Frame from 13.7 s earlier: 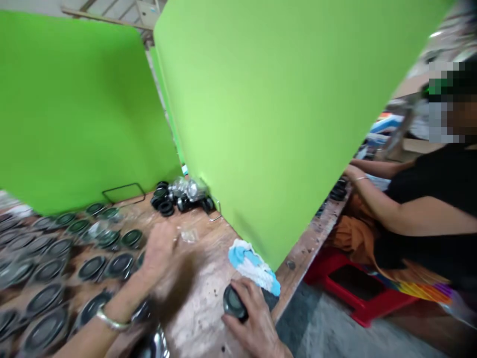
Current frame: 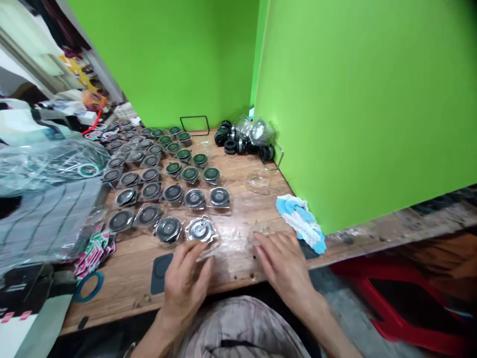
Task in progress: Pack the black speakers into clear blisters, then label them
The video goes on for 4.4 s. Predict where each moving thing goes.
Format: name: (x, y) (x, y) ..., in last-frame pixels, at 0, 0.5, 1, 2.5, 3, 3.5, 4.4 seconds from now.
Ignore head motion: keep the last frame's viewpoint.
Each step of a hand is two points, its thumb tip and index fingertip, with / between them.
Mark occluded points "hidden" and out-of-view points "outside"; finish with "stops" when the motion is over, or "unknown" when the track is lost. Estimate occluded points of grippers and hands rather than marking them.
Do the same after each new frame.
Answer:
black round speaker: (200, 231) (212, 225) (208, 225) stops
clear plastic blister: (201, 235) (213, 229) (208, 228) stops
clear plastic blister: hidden (258, 220) (252, 199) stops
clear plastic blister: hidden hidden hidden hidden (206, 140) (241, 245) (265, 227)
left hand: (210, 260)/(211, 245) (208, 263)/(215, 252) (179, 241)/(157, 225) unknown
right hand: (260, 248)/(253, 239) (262, 240)/(256, 228) (237, 250)/(231, 237) (200, 153)/(200, 145) (204, 133)/(210, 133) (242, 284)/(233, 255) (221, 260)/(216, 243)

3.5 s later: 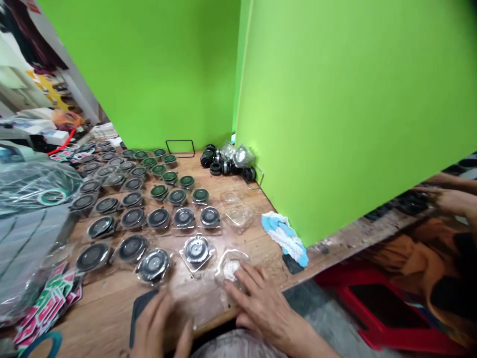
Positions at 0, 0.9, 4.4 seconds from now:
clear plastic blister: (232, 267) (252, 242) (252, 242)
left hand: (193, 319)/(184, 293) (182, 269)/(166, 249) (228, 194)/(232, 191)
right hand: (237, 312)/(226, 280) (213, 287)/(207, 269) (216, 280)/(212, 276)

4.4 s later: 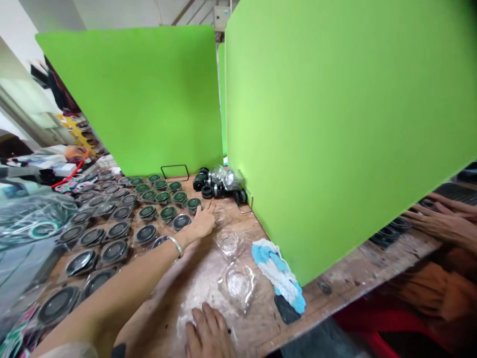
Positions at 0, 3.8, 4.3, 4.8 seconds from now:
clear plastic blister: (198, 320) (198, 301) stops
left hand: (213, 220)/(219, 216) (67, 261)/(62, 252) (69, 267)/(69, 253) (95, 285)/(95, 273)

